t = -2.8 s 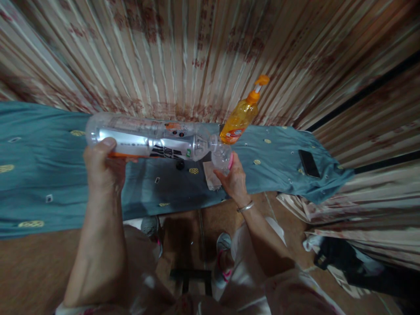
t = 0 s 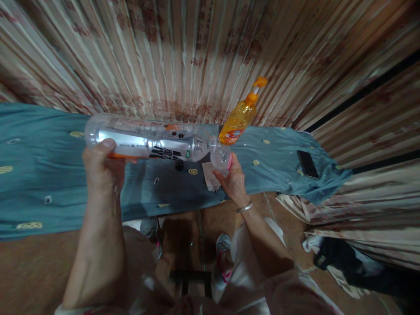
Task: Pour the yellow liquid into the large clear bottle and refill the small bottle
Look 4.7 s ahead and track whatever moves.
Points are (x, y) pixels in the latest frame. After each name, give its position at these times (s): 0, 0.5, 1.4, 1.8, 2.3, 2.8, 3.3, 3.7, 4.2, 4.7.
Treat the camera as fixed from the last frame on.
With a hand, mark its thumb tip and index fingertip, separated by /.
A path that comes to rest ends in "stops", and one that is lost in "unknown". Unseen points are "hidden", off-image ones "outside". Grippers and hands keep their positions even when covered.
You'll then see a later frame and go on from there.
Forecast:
left hand: (115, 141)/(112, 131) (116, 140)/(112, 124) (115, 141)/(114, 125) (116, 141)/(114, 124) (116, 141)/(111, 120) (116, 141)/(113, 121) (116, 142)/(113, 122) (116, 141)/(112, 122) (116, 141)/(114, 128) (115, 141)/(113, 125)

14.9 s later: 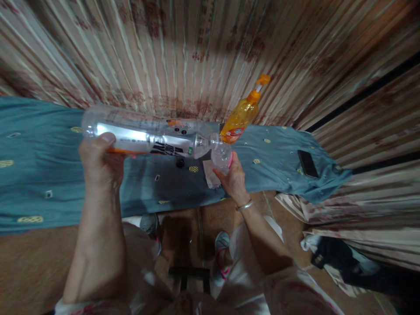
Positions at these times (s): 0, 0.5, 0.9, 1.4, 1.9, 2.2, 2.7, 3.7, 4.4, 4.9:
left hand: (117, 135)/(112, 120) (116, 136)/(111, 122) (116, 135)/(112, 119) (117, 136)/(110, 120) (117, 136)/(113, 122) (116, 136)/(113, 119) (116, 136)/(115, 122) (116, 135)/(112, 116) (116, 137)/(113, 119) (117, 136)/(108, 111)

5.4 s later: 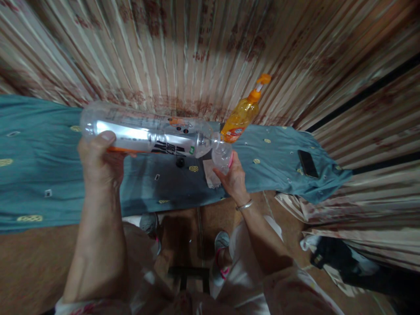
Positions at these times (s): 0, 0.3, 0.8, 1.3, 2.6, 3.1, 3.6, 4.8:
left hand: (117, 134)/(109, 111) (117, 134)/(106, 109) (115, 134)/(107, 109) (115, 134)/(106, 108) (116, 134)/(106, 109) (115, 133)/(106, 110) (117, 135)/(114, 123) (115, 135)/(111, 118)

